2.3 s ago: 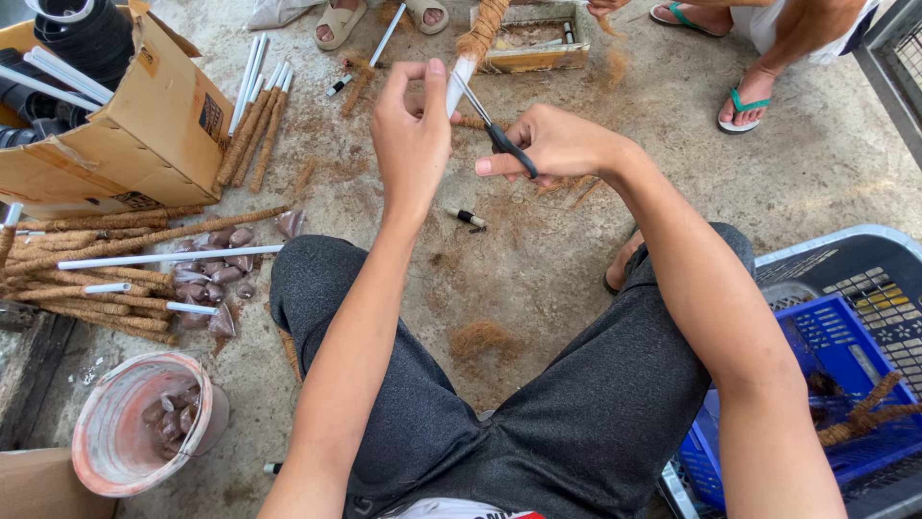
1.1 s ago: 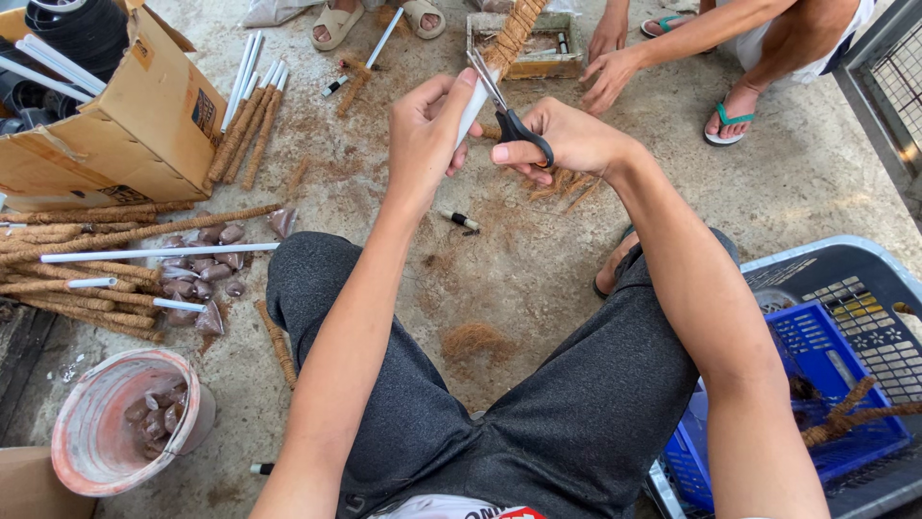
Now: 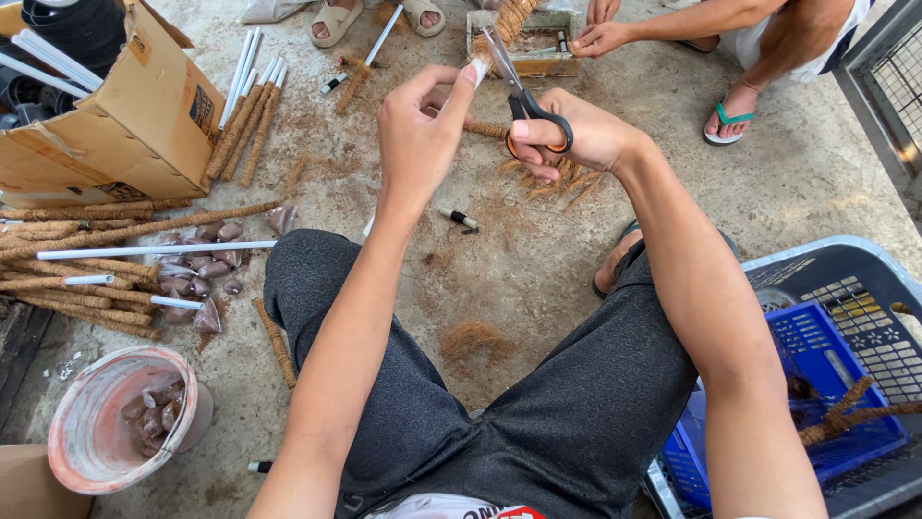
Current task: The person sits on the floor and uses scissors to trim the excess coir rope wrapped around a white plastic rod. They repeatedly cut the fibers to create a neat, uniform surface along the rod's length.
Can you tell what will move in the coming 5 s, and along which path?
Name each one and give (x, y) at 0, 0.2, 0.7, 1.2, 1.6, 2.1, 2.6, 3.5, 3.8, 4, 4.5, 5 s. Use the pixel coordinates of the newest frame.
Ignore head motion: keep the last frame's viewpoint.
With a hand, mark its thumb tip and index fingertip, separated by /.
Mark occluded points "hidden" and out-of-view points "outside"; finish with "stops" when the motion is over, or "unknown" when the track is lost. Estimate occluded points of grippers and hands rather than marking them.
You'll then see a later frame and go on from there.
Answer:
coir-wrapped white plastic rod: (487, 52) (484, 51) (481, 48) (480, 45) (478, 45) (466, 39) (464, 41) (472, 53) stops
black-handled scissors: (521, 99) (525, 91) (525, 86) (525, 90) (518, 93) (588, 32) (532, 54) stops
left hand: (470, 74)/(473, 87) (470, 74)/(471, 84) (468, 74)/(462, 80) (467, 75)/(456, 77) (467, 75)/(456, 78) (444, 63)/(470, 87) (439, 64)/(477, 101) (451, 73)/(482, 115) (447, 73)/(484, 114) (452, 68)/(484, 109) (463, 72)/(477, 112) (466, 72)/(477, 109)
right hand: (515, 130)/(541, 159) (527, 115)/(547, 152) (562, 87)/(564, 151) (560, 92)/(569, 155) (534, 113)/(553, 159) (590, 38)/(572, 113) (519, 70)/(561, 75) (558, 79)/(574, 85) (554, 76)/(569, 82) (506, 81)/(561, 83) (516, 75)/(565, 85) (508, 79)/(563, 85)

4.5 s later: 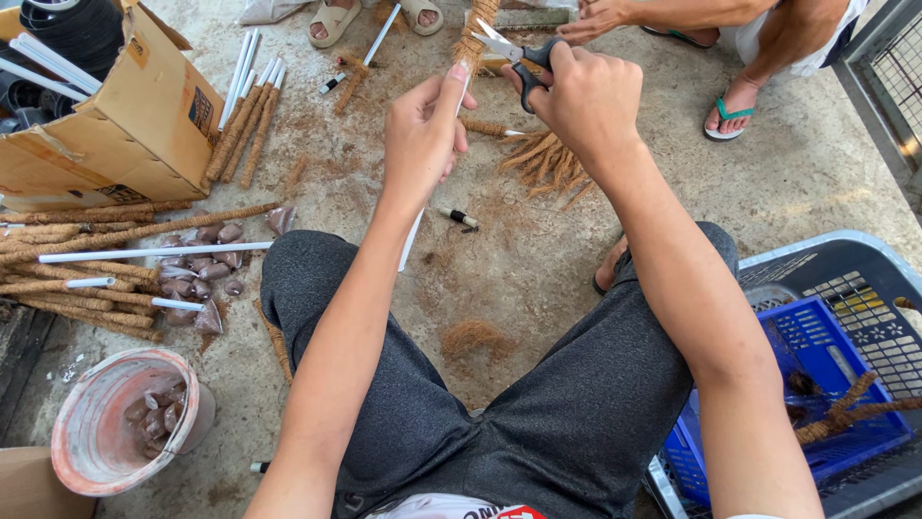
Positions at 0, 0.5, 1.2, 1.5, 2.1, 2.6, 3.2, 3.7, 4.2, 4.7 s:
coir-wrapped white plastic rod: (467, 52) (465, 52) (465, 55) (489, 67) (516, 83) (507, 107) (467, 82) stops
black-handled scissors: (520, 56) (525, 54) (524, 59) (565, 41) (587, 23) (570, 35) (518, 65) (517, 72) (521, 70) (529, 60)
left hand: (458, 70)/(473, 110) (461, 70)/(474, 107) (459, 83)/(459, 109) (481, 94)/(476, 118) (453, 87)/(458, 90) (486, 88)/(501, 91) (462, 69)/(470, 65) (467, 73)/(468, 70) (464, 73)/(464, 72) (464, 72)/(460, 69)
right hand: (512, 72)/(562, 81) (504, 77)/(559, 82) (548, 72)/(564, 79) (521, 37)/(529, 51) (540, 33)/(531, 58) (519, 53)/(499, 74) (496, 87)/(535, 89) (535, 90)/(559, 83) (548, 83)/(566, 84) (520, 75)/(565, 90)

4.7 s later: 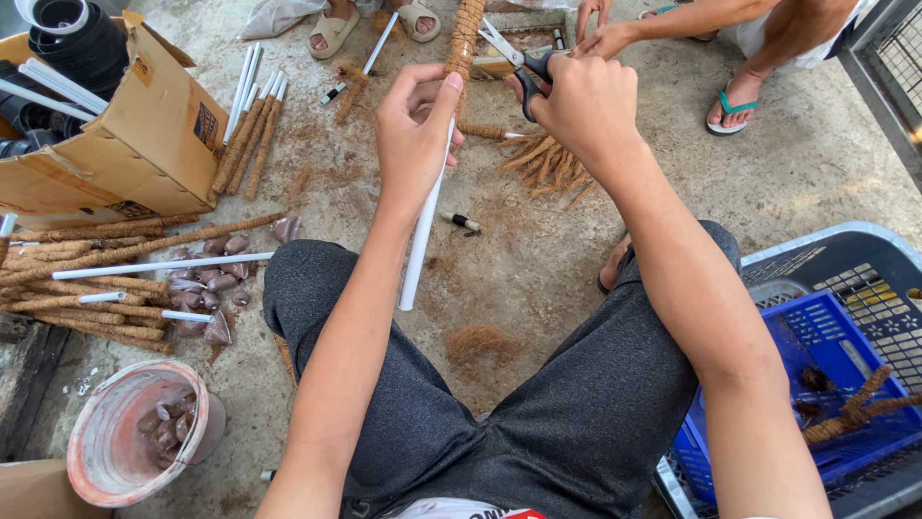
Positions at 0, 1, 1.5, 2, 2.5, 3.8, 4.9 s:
coir-wrapped white plastic rod: (455, 91) (457, 90) (457, 91) (456, 96) (460, 98) (505, 144) (473, 158)
black-handled scissors: (521, 63) (512, 71) (513, 70) (534, 51) (534, 53) (555, 41) (524, 75)
left hand: (455, 79)/(453, 75) (462, 81)/(456, 76) (460, 82)/(455, 77) (455, 85)/(459, 84) (452, 86)/(460, 92) (481, 103)/(478, 107) (470, 79)/(474, 74)
right hand: (513, 79)/(559, 92) (526, 89)/(553, 90) (536, 89)/(557, 93) (513, 72)/(565, 93) (520, 68)/(569, 92) (514, 54)/(522, 89) (518, 89)/(559, 91)

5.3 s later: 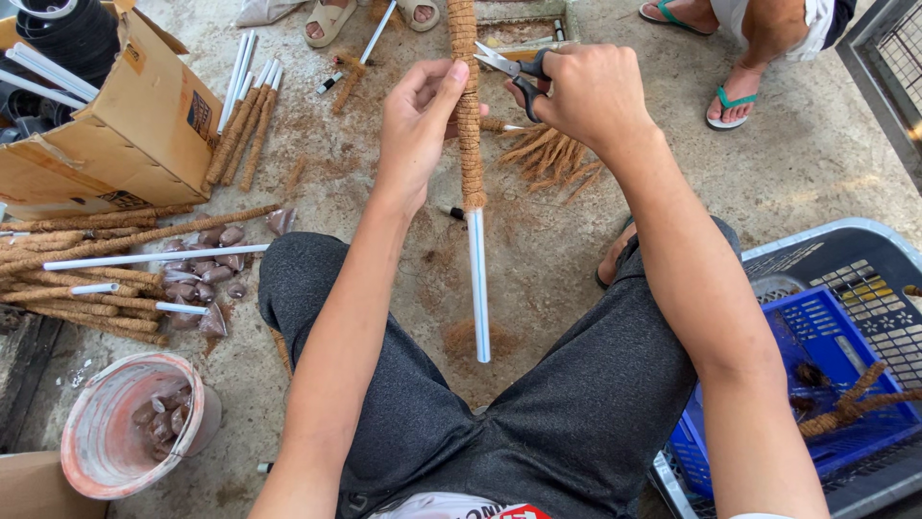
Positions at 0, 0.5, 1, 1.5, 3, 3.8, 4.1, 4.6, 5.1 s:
coir-wrapped white plastic rod: (470, 153) (457, 162) (451, 164) (450, 160) stops
right hand: (514, 87)/(558, 91) (545, 89)/(568, 82) (557, 83)/(577, 81) (510, 92)/(562, 97) (511, 101)/(561, 105) (507, 99)/(561, 103) (508, 97)/(560, 102) (510, 99)/(563, 103) (500, 107)/(561, 110)

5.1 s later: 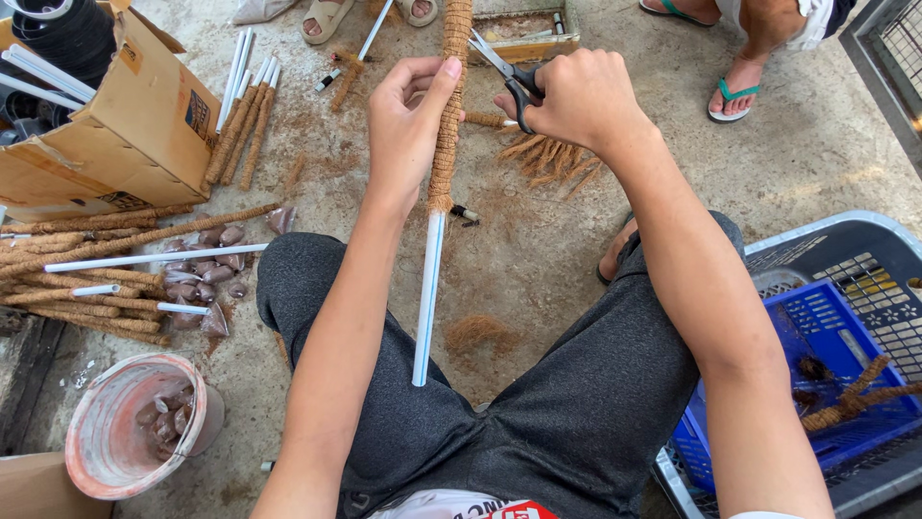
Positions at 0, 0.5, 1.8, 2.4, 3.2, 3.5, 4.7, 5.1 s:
coir-wrapped white plastic rod: (444, 156) (445, 154) (453, 162) (460, 160) (459, 164) (464, 168) (462, 157) (460, 158)
black-handled scissors: (511, 76) (511, 78) (522, 65) (529, 45) (554, 50) (552, 52) (542, 49) (538, 49)
left hand: (454, 63)/(457, 66) (456, 64)/(456, 68) (470, 77)/(462, 79) (472, 75)/(471, 73) (473, 81)/(482, 79) (480, 84)/(490, 86) (475, 75)/(479, 78) (473, 78)/(477, 80)
right hand: (498, 103)/(559, 106) (497, 103)/(556, 106) (518, 78)/(563, 87) (546, 62)/(571, 71) (568, 72)/(591, 68) (565, 73)/(587, 69) (563, 72)/(579, 67) (561, 73)/(578, 72)

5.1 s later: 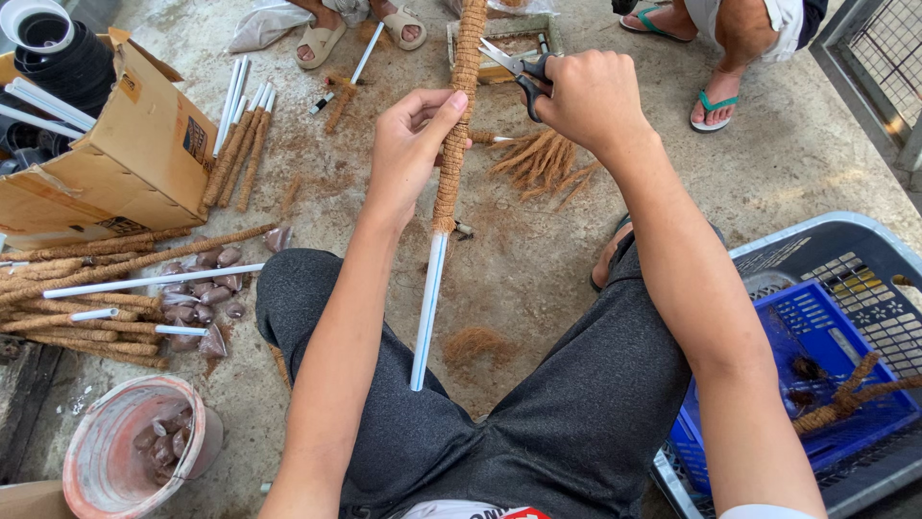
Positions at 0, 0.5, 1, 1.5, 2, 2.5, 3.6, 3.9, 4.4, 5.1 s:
coir-wrapped white plastic rod: (449, 174) (452, 176) (452, 178) (460, 181) (489, 182) (464, 166) (431, 142) (436, 116) (439, 111) (442, 111)
black-handled scissors: (521, 69) (513, 79) (510, 77) (537, 63) (548, 61) (503, 101) (499, 100) (496, 101) (495, 103) (498, 112)
left hand: (460, 99)/(464, 100) (458, 97)/(463, 100) (462, 98)/(465, 100) (469, 105)/(473, 102) (497, 131)/(484, 106) (466, 99)/(459, 93) (462, 104)/(432, 73) (465, 106)/(432, 78) (457, 110)/(433, 82) (461, 114)/(440, 81)
right hand: (544, 91)/(561, 89) (527, 99)/(550, 101) (529, 93)/(549, 98) (521, 53)/(543, 87) (510, 62)/(502, 87) (477, 135)/(524, 123) (497, 118)/(547, 109) (491, 128)/(548, 117) (515, 118)/(549, 115) (488, 150)/(551, 135)

